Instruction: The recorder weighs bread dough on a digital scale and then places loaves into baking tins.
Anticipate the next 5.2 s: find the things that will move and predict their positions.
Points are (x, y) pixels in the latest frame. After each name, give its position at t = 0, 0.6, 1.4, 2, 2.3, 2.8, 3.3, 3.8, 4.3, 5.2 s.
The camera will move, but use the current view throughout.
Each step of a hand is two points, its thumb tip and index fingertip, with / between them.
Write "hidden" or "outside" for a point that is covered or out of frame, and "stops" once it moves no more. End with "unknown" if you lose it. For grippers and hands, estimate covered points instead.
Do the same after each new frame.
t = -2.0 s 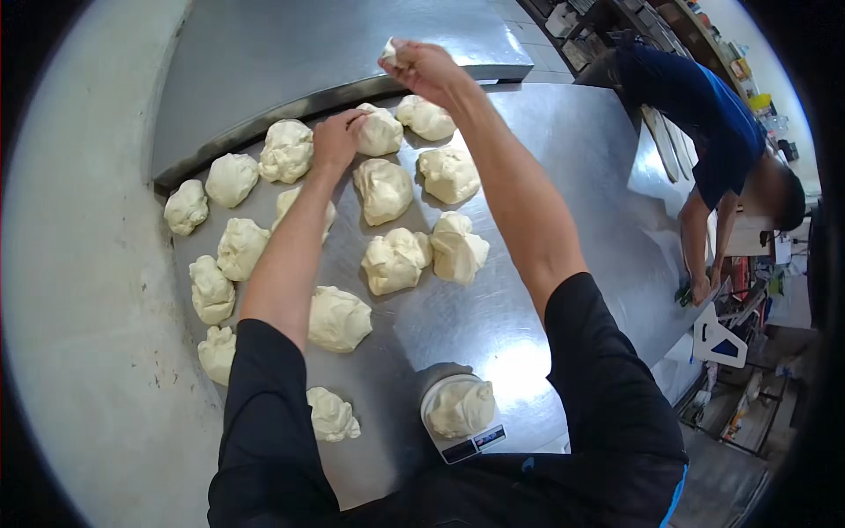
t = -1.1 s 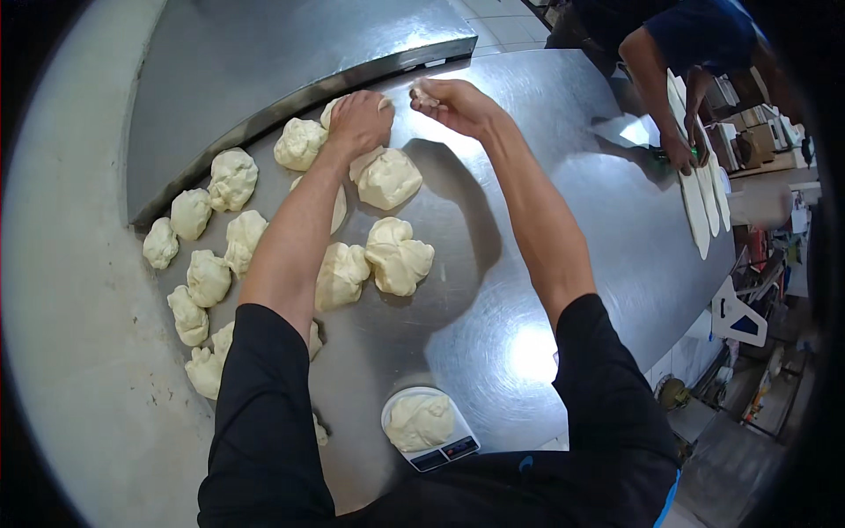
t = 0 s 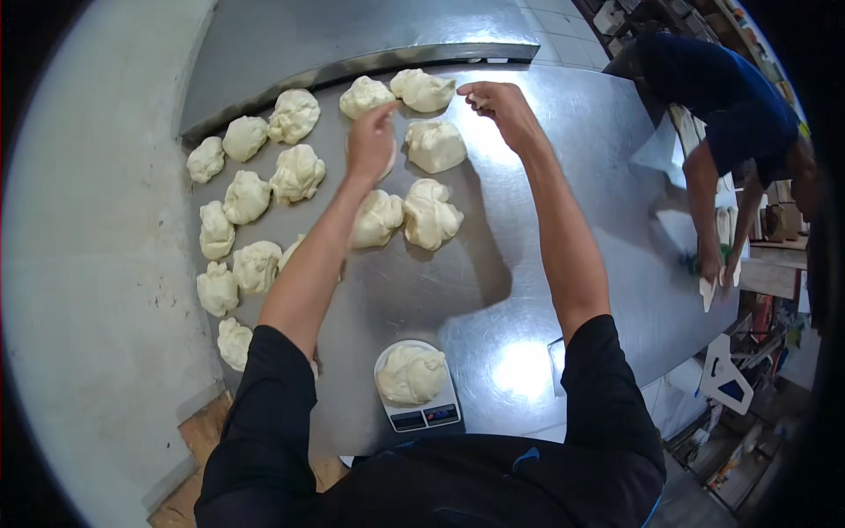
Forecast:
small wad of dough scraps: (475, 100) (501, 153) (530, 223) hidden hidden hidden (379, 127) (485, 326) hidden hidden
left hand: (390, 122)/(398, 105) (452, 228)/(458, 201) (460, 217)/(468, 188) (364, 221)/(365, 197) (382, 214)/(381, 190) (404, 212)/(400, 185) (389, 186)/(382, 156) (339, 372)/(347, 356) (326, 408)/(330, 390) (337, 400)/(345, 402)
right hand: (473, 82)/(462, 93) (469, 221)/(467, 217) (539, 210)/(535, 205) (382, 208)/(387, 202) (392, 202)/(390, 206) (382, 125)/(383, 117) (379, 114)/(365, 114) (480, 314)/(478, 296) (442, 364)/(426, 354) (508, 378)/(511, 371)

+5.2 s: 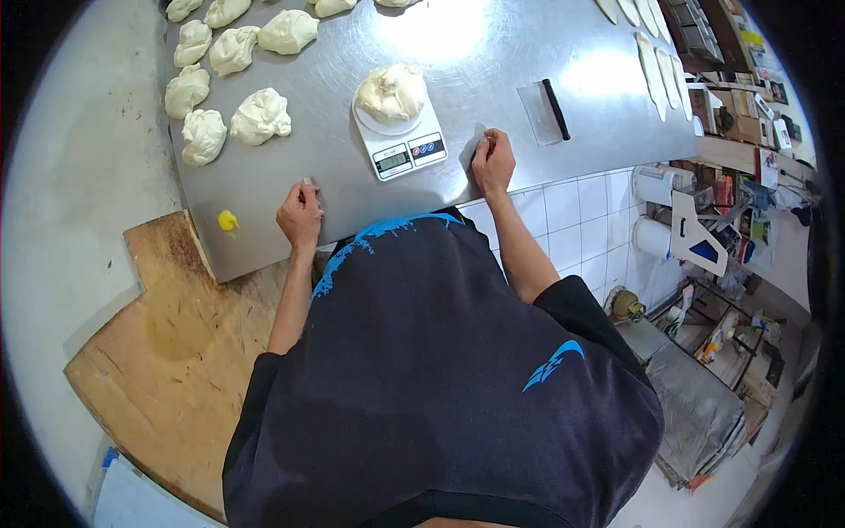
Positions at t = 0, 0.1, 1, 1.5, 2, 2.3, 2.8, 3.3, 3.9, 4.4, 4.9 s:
small pinch of dough: hidden hidden hidden hidden hidden hidden hidden hidden hidden (233, 96) (378, 55)
left hand: (307, 181)/(316, 192) (306, 182)/(315, 193) (235, 67)/(207, 63) (255, 33)/(252, 26) (251, 38)/(246, 29) (249, 3)/outside (229, 1)/outside (291, 103)/(267, 83) (210, 128)/(195, 115) (226, 120)/(226, 114) (213, 107)/(201, 94)
right hand: (486, 141)/(487, 134) (483, 140)/(484, 135) (256, 23)/(254, 21) (255, 21)/(261, 20) outside outside outside (282, 102)/(276, 100) (243, 88)/(239, 91) (231, 96)/(240, 99) (379, 51)/(367, 51)

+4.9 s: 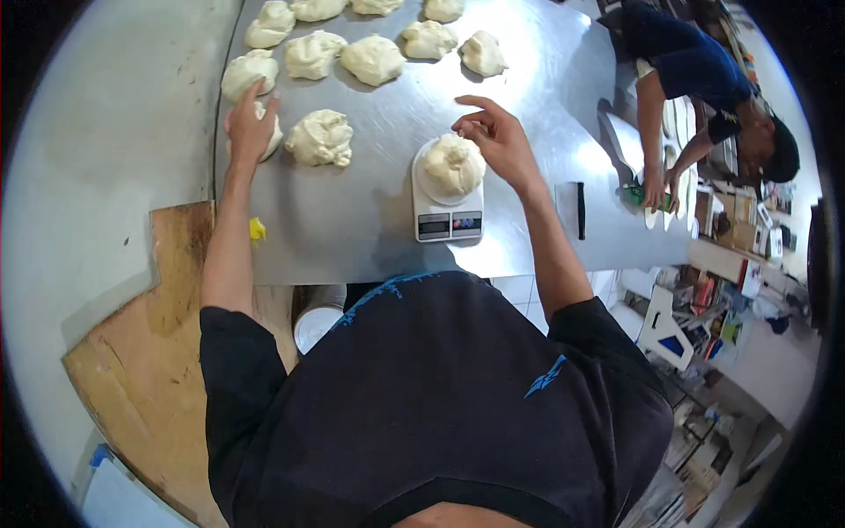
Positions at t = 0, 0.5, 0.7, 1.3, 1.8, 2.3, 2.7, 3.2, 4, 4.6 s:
large lump of bread dough: (453, 165) (453, 165) (453, 165) (453, 165) (453, 165) (461, 174) (463, 168) (460, 168) (465, 168) (471, 167)
left hand: (275, 102)/(266, 82) (307, 133)/(294, 112) (358, 172)/(357, 148) (377, 220)/(385, 202) (404, 187)/(407, 164) (463, 161)/(464, 128) (465, 165)/(472, 149) (442, 134)/(450, 126) (464, 169)/(471, 152) (370, 214)/(367, 191)
right hand: (465, 126)/(454, 120) (468, 163)/(464, 143) (491, 166)/(491, 152) (516, 220)/(516, 226) (500, 174)/(502, 165) (467, 164)/(463, 151) (481, 174)/(478, 177) (503, 141)/(498, 137) (497, 145)/(486, 145) (277, 120)/(279, 118)

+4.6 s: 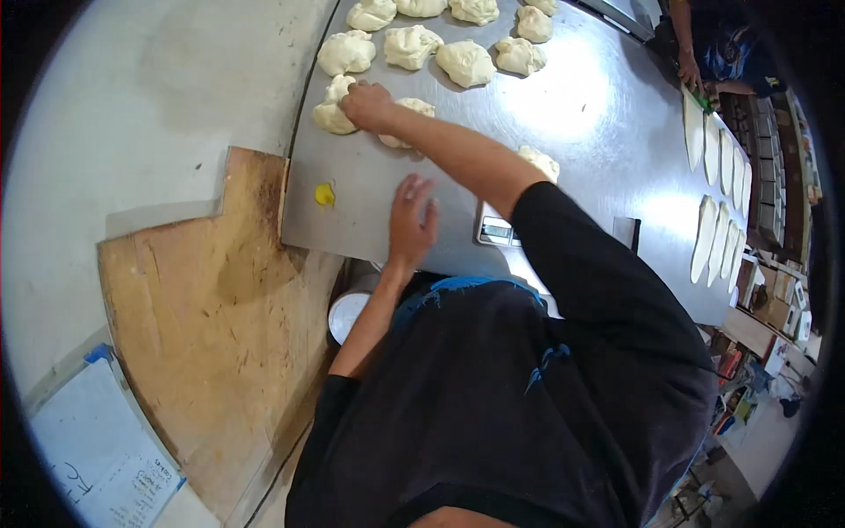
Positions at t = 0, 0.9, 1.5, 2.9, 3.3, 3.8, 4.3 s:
large lump of bread dough: (536, 166) (536, 166) (524, 179) stops
small pinch of dough: hidden hidden hidden hidden hidden (536, 161) (537, 32)
left hand: (432, 206)/(433, 183) (485, 169)/(494, 151) (520, 175)/(532, 156) (506, 135)/(507, 121) (522, 175)/(521, 144) (520, 171)/(522, 163) (522, 180)/(528, 162)
right hand: (353, 105)/(354, 104) (572, 191)/(571, 184) (533, 167)/(528, 164) (551, 163)/(548, 158) (522, 169)/(522, 163) (534, 162)/(527, 160) (537, 32)/(534, 33)

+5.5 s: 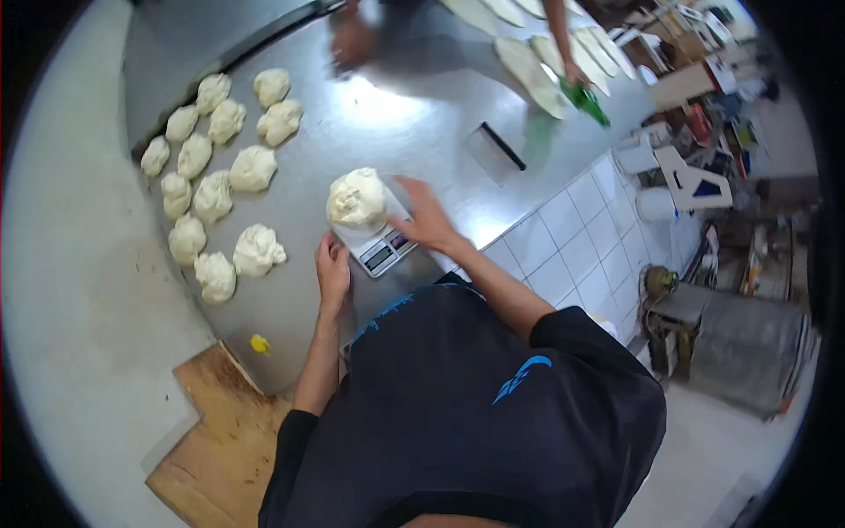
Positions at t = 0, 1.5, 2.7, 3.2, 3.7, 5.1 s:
white digital kitchen scale: (371, 231) (396, 225) (425, 376) (401, 387) (398, 397) (398, 397)
dough scraper with black handle: (494, 150) (494, 150) (443, 267) (392, 361) (390, 383) hidden
left hand: (345, 244)/(335, 232) (379, 217)/(363, 224) (421, 390)/(431, 390) (399, 394)/(399, 401) (421, 370)/(417, 362) (586, 198)/(578, 199)
right hand: (388, 219)/(393, 179) (385, 191)/(373, 177) (452, 257)/(441, 243) (396, 349)/(387, 347) (403, 364)/(398, 359) (581, 270)/(580, 272)

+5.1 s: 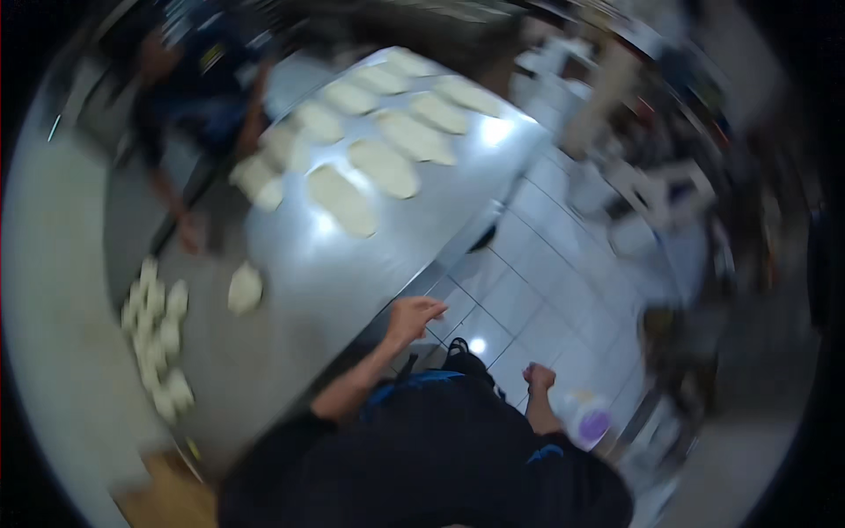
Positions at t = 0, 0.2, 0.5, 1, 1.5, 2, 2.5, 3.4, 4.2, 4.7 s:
left hand: (443, 309)/(441, 310) (474, 275)/(476, 288) (447, 325)/(445, 319) (375, 431)/(371, 420) (389, 414)/(386, 405) (490, 376)/(487, 372) (453, 390)/(454, 384) (500, 402)/(499, 398) (512, 395)/(513, 391) (480, 373)/(484, 372)
right hand: (533, 364)/(531, 367) (575, 347)/(567, 355) (540, 311)/(548, 323) (398, 317)/(406, 305) (380, 390)/(381, 390) (437, 319)/(440, 317) (437, 323)/(442, 320) (279, 292)/(282, 293) (538, 403)/(531, 401) (310, 279)/(307, 276)

